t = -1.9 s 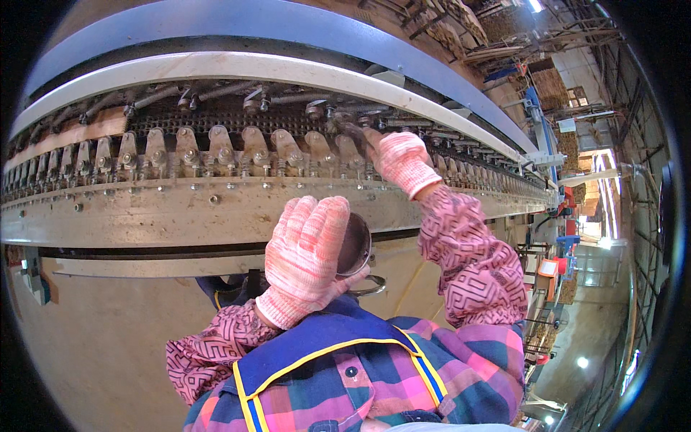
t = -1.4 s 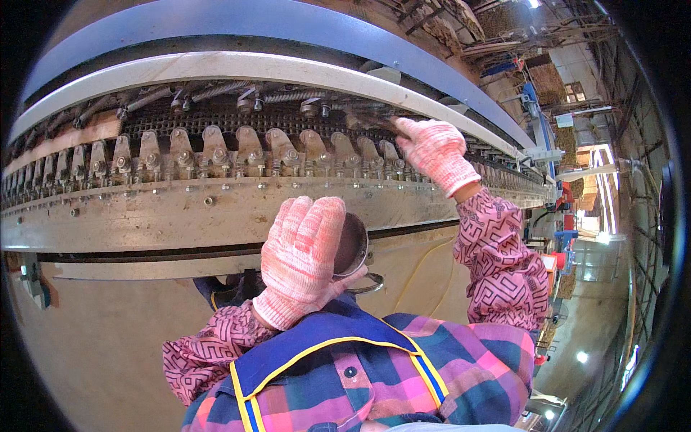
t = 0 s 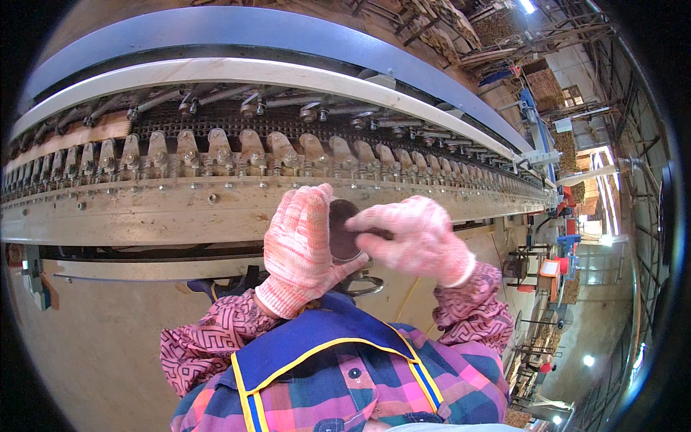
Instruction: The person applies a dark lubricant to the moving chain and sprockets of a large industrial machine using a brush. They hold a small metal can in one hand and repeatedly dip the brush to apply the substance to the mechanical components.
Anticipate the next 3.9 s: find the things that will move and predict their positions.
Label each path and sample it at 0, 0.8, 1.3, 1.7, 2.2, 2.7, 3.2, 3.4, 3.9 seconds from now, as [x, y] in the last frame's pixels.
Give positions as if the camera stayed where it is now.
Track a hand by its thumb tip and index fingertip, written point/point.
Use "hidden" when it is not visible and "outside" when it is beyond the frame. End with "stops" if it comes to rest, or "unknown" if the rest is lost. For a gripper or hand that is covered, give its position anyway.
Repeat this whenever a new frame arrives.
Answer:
small metal can: [341, 230] [342, 231] [334, 230] [310, 212] [309, 213] [315, 212] [338, 230] [334, 227] [333, 227]
brown-handled brush: [367, 229] [365, 232] [359, 230] [358, 221] [367, 217] [366, 216] [404, 173] [384, 137] [344, 135]
left hand: [355, 256]/[331, 191] [350, 258]/[321, 172] [343, 255]/[310, 175] [318, 224]/[281, 151] [305, 220]/[294, 146] [327, 226]/[286, 147] [344, 257]/[317, 179] [344, 254]/[303, 174] [345, 255]/[310, 178]
right hand: [362, 244]/[353, 224] [413, 230]/[399, 216] [400, 229]/[384, 217] [384, 211]/[368, 204] [362, 222]/[355, 209] [389, 205]/[371, 202] [439, 191]/[426, 176] [400, 154]/[397, 134] [351, 143]/[347, 130]

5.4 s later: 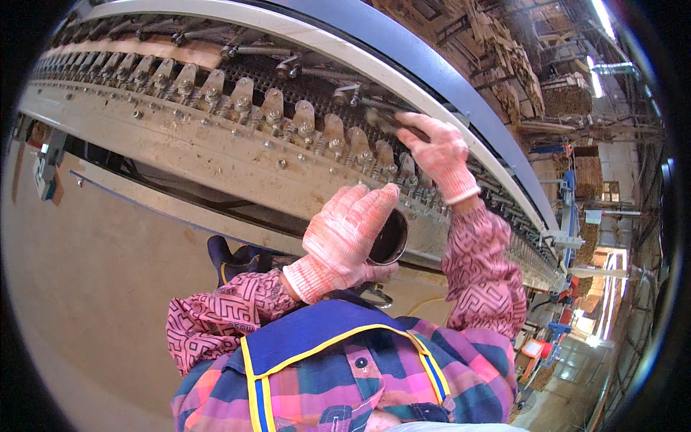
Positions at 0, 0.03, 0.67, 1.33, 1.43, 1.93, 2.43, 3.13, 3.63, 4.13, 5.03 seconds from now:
small metal can: [388, 237] [389, 236] [327, 225] [218, 173] [217, 175] [217, 167] [227, 167] [223, 165] [222, 166] [216, 161] [253, 182]
brown-handled brush: [391, 124] [393, 125] [393, 123] [402, 139] [378, 138] [386, 131] [378, 133] [379, 132] [335, 93] [325, 106] [276, 178]
left hand: [388, 270]/[391, 188] [389, 269]/[393, 188] [344, 257]/[289, 159] [234, 216]/[201, 113] [230, 220]/[201, 116] [236, 212]/[206, 106] [242, 209]/[215, 105] [240, 206]/[207, 95] [239, 206]/[206, 100] [246, 209]/[169, 92] [271, 223]/[239, 104]
right hand: [395, 133]/[397, 116] [399, 134]/[400, 117] [394, 133]/[395, 116] [400, 151]/[407, 135] [383, 151]/[391, 137] [389, 144]/[396, 128] [383, 146]/[389, 129] [379, 147]/[388, 134] [342, 100]/[346, 86] [370, 124]/[361, 107] [277, 172]/[276, 161]

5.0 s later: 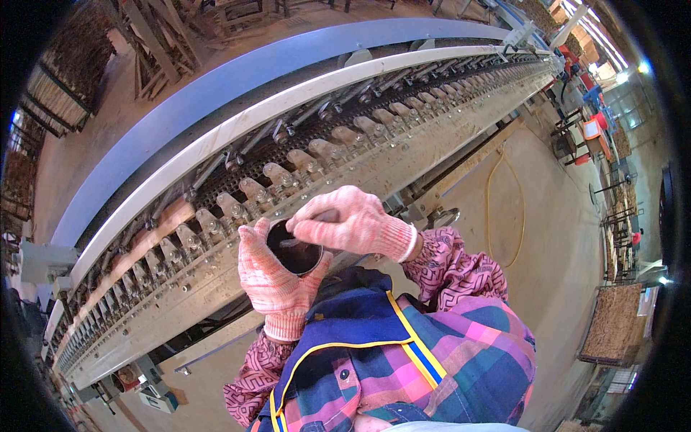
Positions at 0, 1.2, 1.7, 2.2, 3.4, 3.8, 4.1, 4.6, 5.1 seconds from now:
brown-handled brush: [302, 232] [332, 193] [263, 150] [277, 143] [278, 136] [278, 146] [278, 139] [275, 148] [282, 147]
left hand: [329, 256]/[240, 225] [327, 260]/[241, 234] [325, 260]/[246, 235] [328, 259]/[252, 230] [328, 257]/[260, 226] stops
right hand: [299, 230]/[292, 224] [369, 162]/[347, 167] [277, 150]/[267, 141] [287, 147]/[278, 138] [284, 144]/[276, 135] [283, 150]/[278, 139] [286, 144]/[278, 133] [283, 148]/[276, 135] [290, 150]/[284, 139]

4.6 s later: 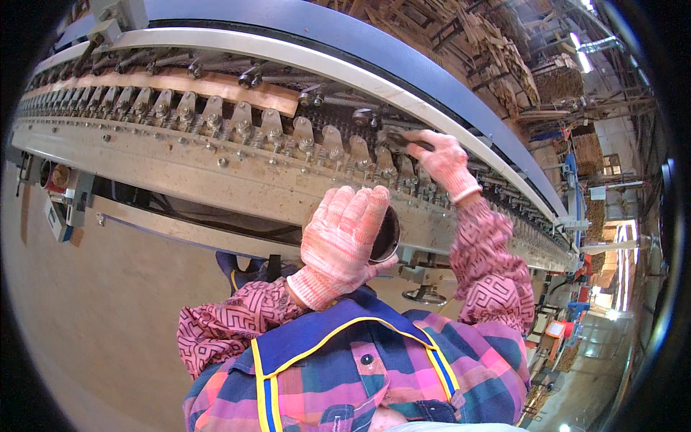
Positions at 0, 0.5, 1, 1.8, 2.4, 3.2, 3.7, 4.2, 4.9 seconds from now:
small metal can: [384, 234] [388, 237] [385, 238] [322, 220] [215, 200] [171, 178] [175, 186] [171, 185] [185, 182]
brown-handled brush: [401, 143] [403, 147] [339, 126] [356, 119] [366, 120] [365, 126] [355, 132] [364, 128] [196, 203]
left hand: [385, 262]/[385, 190] [384, 262]/[385, 192] [385, 260]/[383, 192] [349, 243]/[293, 165] [238, 234]/[199, 135] [195, 213]/[151, 128] [195, 223]/[152, 134] [190, 222]/[146, 132] [208, 230]/[138, 127]
right hand: [408, 150]/[409, 136] [407, 155]/[409, 143] [349, 130]/[348, 116] [359, 127]/[357, 114] [373, 128]/[373, 116] [365, 125]/[374, 121] [347, 139]/[357, 136] [348, 131]/[358, 126] [212, 232]/[209, 213]

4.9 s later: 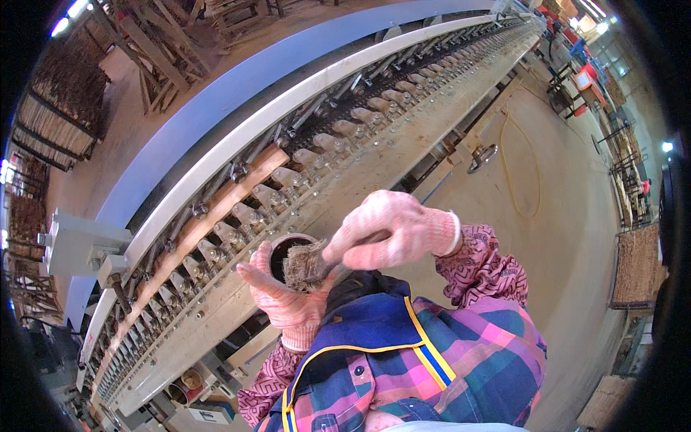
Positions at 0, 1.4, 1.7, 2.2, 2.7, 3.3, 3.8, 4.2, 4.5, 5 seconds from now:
small metal can: [296, 261] [312, 255] [311, 249] [308, 253] [310, 252] [311, 252] [311, 254] [311, 250] [310, 255] [300, 255]
brown-handled brush: [322, 258] [333, 249] [336, 234] [357, 182] [318, 125] [326, 111] [337, 99] [336, 104] [340, 100] [330, 113]
left hand: [335, 270]/[234, 271] [342, 267]/[272, 234] [339, 262]/[263, 229] [337, 265]/[249, 237] [340, 264]/[271, 233] [340, 258]/[264, 230] [340, 258]/[263, 233] [342, 257]/[263, 229] [341, 257]/[261, 232] [335, 258]/[251, 241]
right hand: [349, 259]/[334, 253] [348, 224]/[342, 227] [362, 202]/[353, 212] [398, 166]/[386, 166] [326, 124]/[329, 115] [328, 104]/[333, 99] [337, 89]/[341, 85] [337, 95]/[342, 88] [338, 92]/[343, 86] [330, 110]/[334, 103]

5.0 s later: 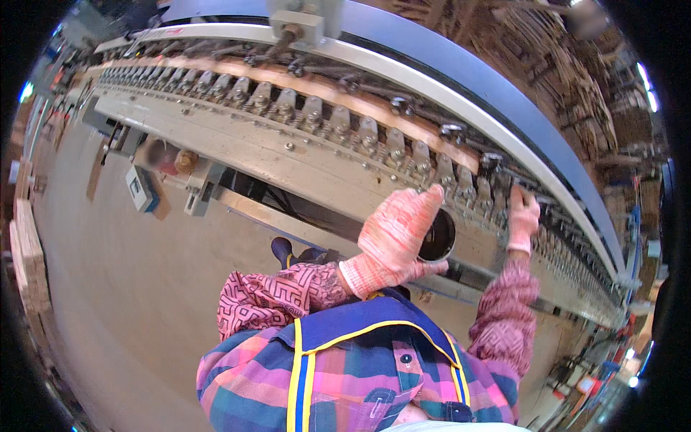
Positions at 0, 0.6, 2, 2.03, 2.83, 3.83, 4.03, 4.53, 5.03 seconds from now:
small metal can: [436, 234] [430, 236] [424, 233] [423, 233] [429, 234] [318, 292] [305, 312] [303, 269] [281, 251]
brown-handled brush: [514, 189] [520, 200] [507, 190] [505, 187] [516, 181] [352, 292] [309, 320] [313, 272] [287, 250]
left hand: [437, 263]/[436, 185] [428, 264]/[429, 185] [421, 258]/[411, 176] [421, 259]/[411, 176] [437, 262]/[417, 187] [330, 307]/[304, 237] [312, 331]/[300, 258] [326, 291]/[257, 221] [309, 267]/[240, 222]
right hand: [518, 189]/[521, 188] [518, 193]/[522, 190] [506, 185]/[508, 186] [502, 185]/[504, 186] [523, 178]/[521, 174] [397, 312]/[400, 293] [313, 331]/[314, 316] [348, 304]/[369, 259] [346, 281]/[349, 261]

